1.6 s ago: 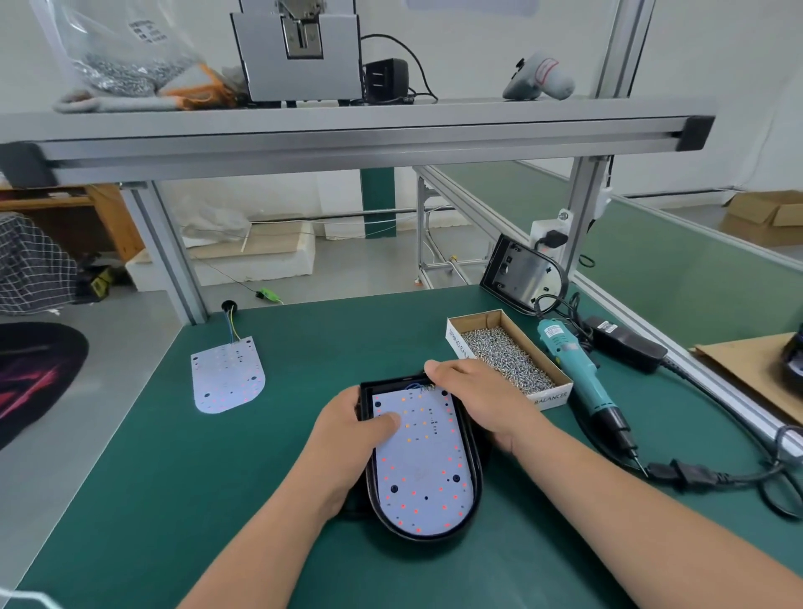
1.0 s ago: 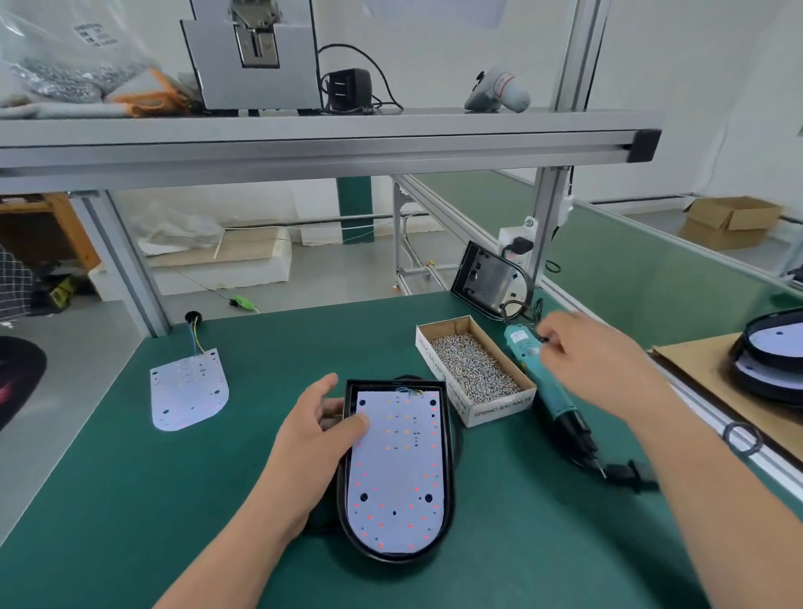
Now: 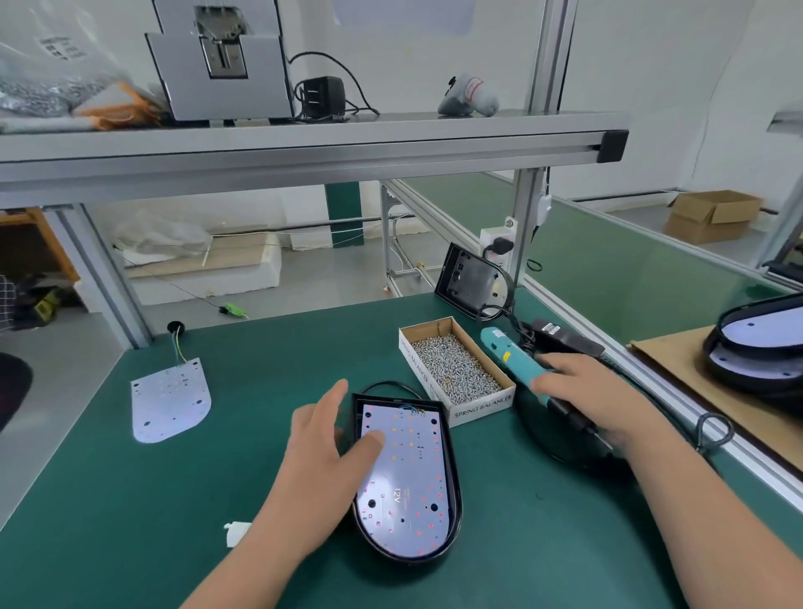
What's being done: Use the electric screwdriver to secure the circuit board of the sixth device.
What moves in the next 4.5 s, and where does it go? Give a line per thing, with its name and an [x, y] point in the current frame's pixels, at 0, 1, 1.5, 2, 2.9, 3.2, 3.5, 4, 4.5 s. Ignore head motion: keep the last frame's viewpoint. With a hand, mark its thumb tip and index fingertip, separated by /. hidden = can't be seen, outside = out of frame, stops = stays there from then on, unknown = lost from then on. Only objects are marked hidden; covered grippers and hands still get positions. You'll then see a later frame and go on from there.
teal electric screwdriver: [537, 382] [552, 347] [551, 344] [555, 341] [501, 320] [512, 335] stops
left hand: [374, 429]/[344, 375] [455, 385]/[456, 395] [460, 379]/[466, 387] [442, 327]/[452, 336] [402, 448]/[399, 443] [398, 450]/[408, 442] [407, 450]/[413, 445] [395, 452]/[407, 441] [403, 455]/[408, 439]
right hand: [533, 387]/[526, 384] [553, 349]/[526, 342] [553, 348]/[525, 338] [559, 344]/[530, 334] [479, 291]/[467, 287] [500, 299]/[494, 301] [488, 307]/[483, 306] [489, 312]/[483, 307] [479, 315]/[472, 303]

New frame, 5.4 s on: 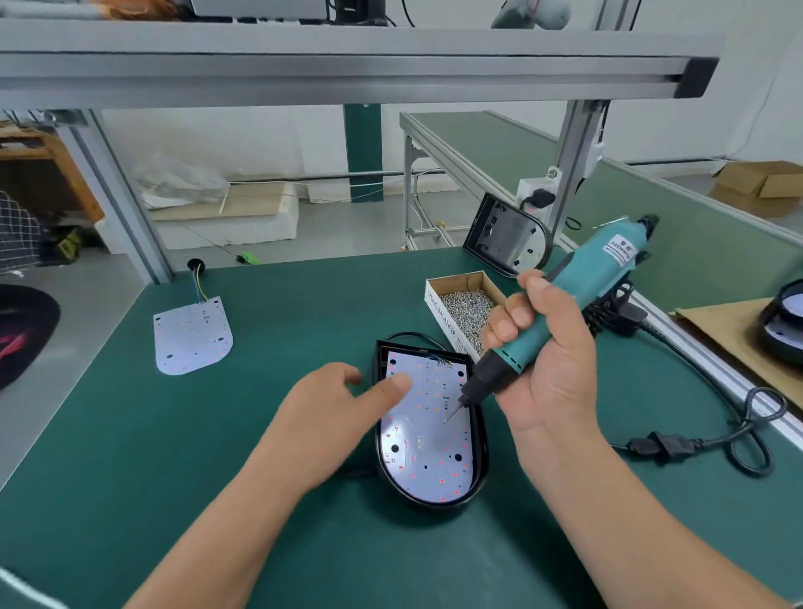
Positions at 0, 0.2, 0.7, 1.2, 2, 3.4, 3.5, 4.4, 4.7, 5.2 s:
black casing with white LED circuit board: [430, 424] [424, 423] [419, 423] [412, 426] [419, 427] [433, 439] stops
teal electric screwdriver: [561, 306] [544, 312] [507, 318] [491, 320] [501, 315] [555, 313] [558, 312] [567, 299] stops
left hand: [404, 377]/[365, 387] [400, 410]/[363, 424] [392, 415]/[352, 413] [393, 414]/[356, 412] [397, 414]/[361, 412] [399, 379]/[414, 371] [404, 389]/[414, 378] [420, 410]/[430, 400] stops
right hand: [520, 282]/[521, 285] [499, 298]/[501, 297] [454, 327]/[454, 320] [427, 358]/[419, 339] [440, 352]/[423, 329] [545, 268]/[531, 281] [553, 266]/[538, 279] [549, 265]/[534, 271] stops

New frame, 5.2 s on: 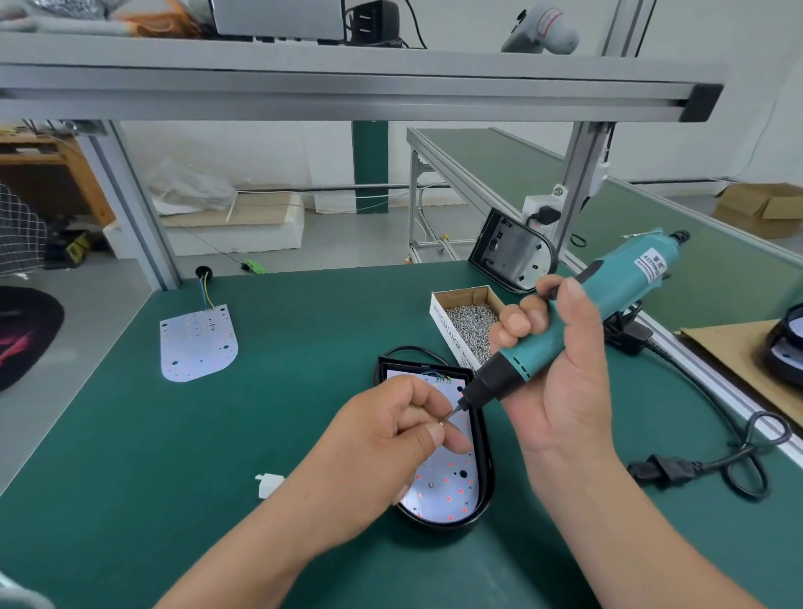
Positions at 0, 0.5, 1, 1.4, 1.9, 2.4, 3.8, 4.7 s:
black casing with white LED circuit board: [443, 460] [443, 460] [443, 460] [443, 460] [430, 444] [450, 482] [452, 495] [447, 480]
teal electric screwdriver: [573, 316] [571, 314] [559, 324] [566, 327] [566, 325] [566, 321] [515, 313] [583, 313]
left hand: [421, 425]/[435, 417] [420, 422]/[430, 413] [425, 420]/[439, 401] [417, 403]/[424, 367] [423, 406]/[411, 408] [423, 434]/[425, 406] [428, 442]/[424, 418] [338, 396]/[349, 366]
right hand: [552, 283]/[538, 290] [543, 283]/[530, 288] [540, 286]/[524, 297] [552, 283]/[537, 297] [548, 285]/[539, 298] [540, 287]/[534, 294] [437, 327]/[452, 334] [563, 280]/[552, 286]

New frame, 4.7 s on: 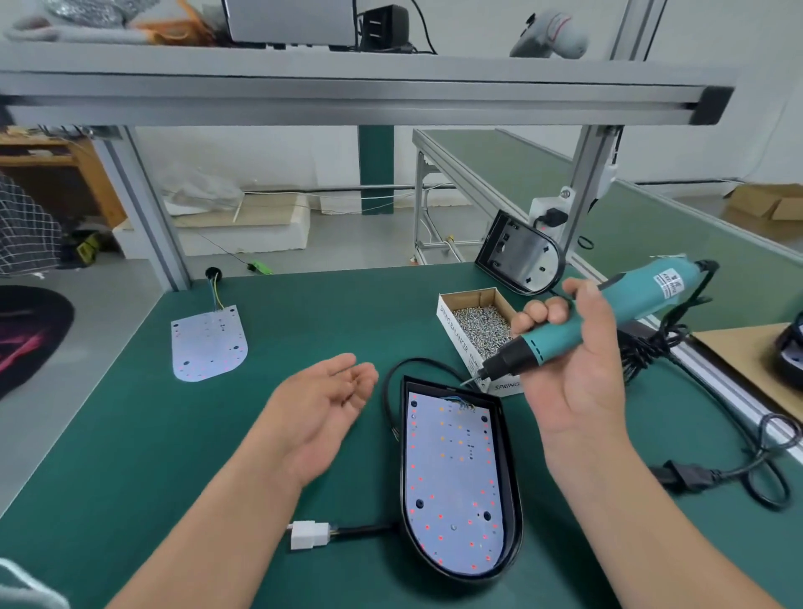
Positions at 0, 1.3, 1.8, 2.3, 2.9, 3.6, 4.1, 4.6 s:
black casing with white LED circuit board: [457, 478] [457, 478] [457, 478] [457, 478] [457, 478] [452, 476] [418, 482] [414, 484]
teal electric screwdriver: [592, 316] [597, 315] [590, 317] [589, 315] [571, 318] [597, 316] [574, 321] [547, 323]
left hand: [347, 397]/[358, 367] [442, 400]/[454, 388] [451, 406]/[450, 384] [449, 408]/[450, 386] [447, 415]/[453, 379] [444, 424]/[416, 376] [416, 409]/[392, 392] [409, 415]/[383, 404]
right hand: [573, 283]/[561, 289] [587, 276]/[572, 280] [572, 281]/[559, 283] [564, 284]/[551, 283] [547, 288]/[533, 285] [575, 281]/[569, 290] [545, 290]/[539, 292] [513, 303]/[518, 309]

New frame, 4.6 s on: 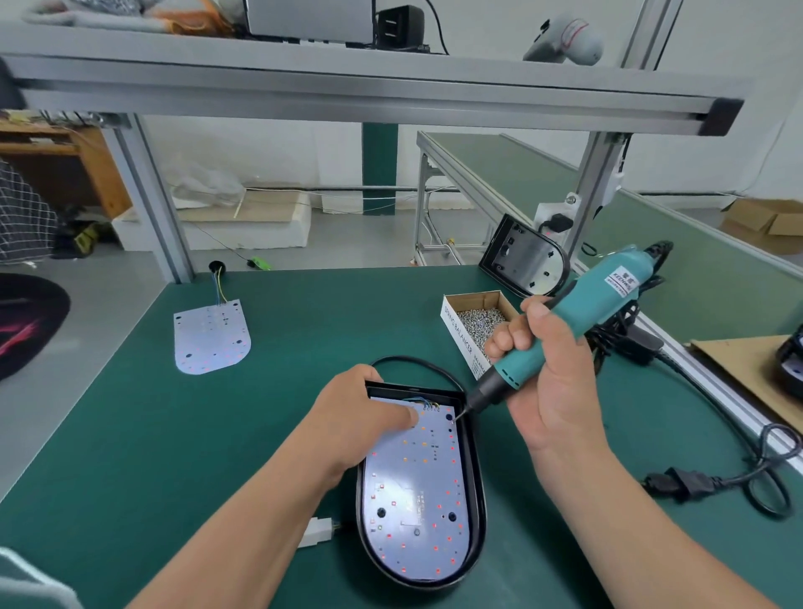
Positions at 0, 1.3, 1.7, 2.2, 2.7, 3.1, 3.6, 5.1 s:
black casing with white LED circuit board: [418, 483] [421, 484] [416, 481] [398, 439] [392, 435] [377, 416] [393, 398] [374, 431]
teal electric screwdriver: [565, 324] [542, 321] [587, 305] [599, 359] [574, 365] stops
left hand: [414, 414]/[387, 402] [412, 413]/[388, 401] [406, 410]/[385, 401] [353, 381]/[362, 372] [349, 383]/[346, 380] [336, 376]/[320, 376] [347, 358]/[346, 362] [358, 358]/[377, 354]
right hand: [522, 305]/[527, 311] [485, 339]/[484, 331] [533, 299]/[521, 292] [580, 343]/[583, 331] [568, 354]/[589, 331] [468, 386]/[455, 377] [434, 400]/[442, 401] [427, 368]/[429, 350]

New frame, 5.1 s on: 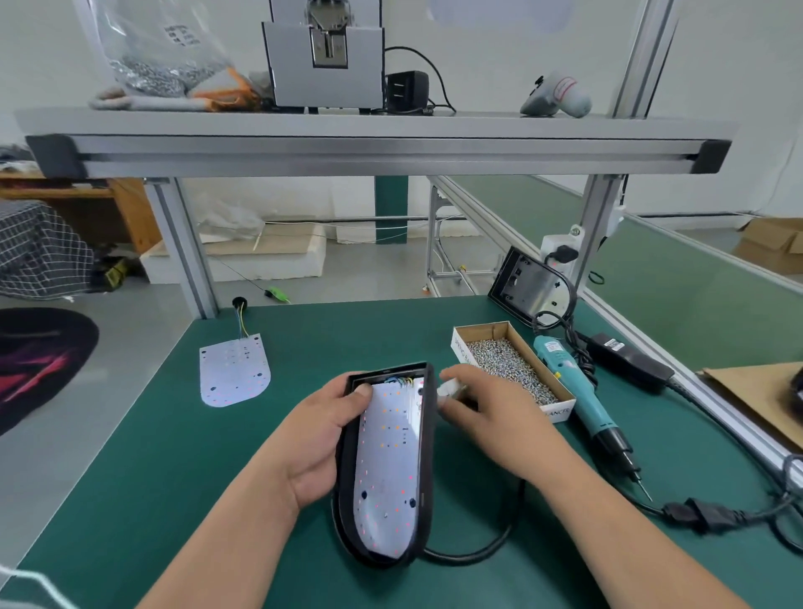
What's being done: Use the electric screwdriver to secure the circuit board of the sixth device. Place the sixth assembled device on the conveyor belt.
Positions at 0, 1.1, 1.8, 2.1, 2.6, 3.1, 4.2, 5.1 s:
black casing with white LED circuit board: [388, 462] [595, 370] outside outside outside outside hidden hidden
empty black casing: [531, 290] [531, 290] [531, 290] [531, 290] [531, 290] [531, 290] [525, 287] [405, 424]
left hand: [372, 390]/[390, 387] [378, 390]/[403, 404] [370, 389]/[390, 404] [374, 388]/[393, 403] [383, 393]/[401, 411] [391, 395]/[413, 411] [390, 390]/[413, 408] [347, 398]/[351, 369]
right hand: [438, 400]/[440, 383] [644, 325]/[653, 315] outside outside outside outside [559, 283]/[569, 294] [448, 433]/[446, 373]

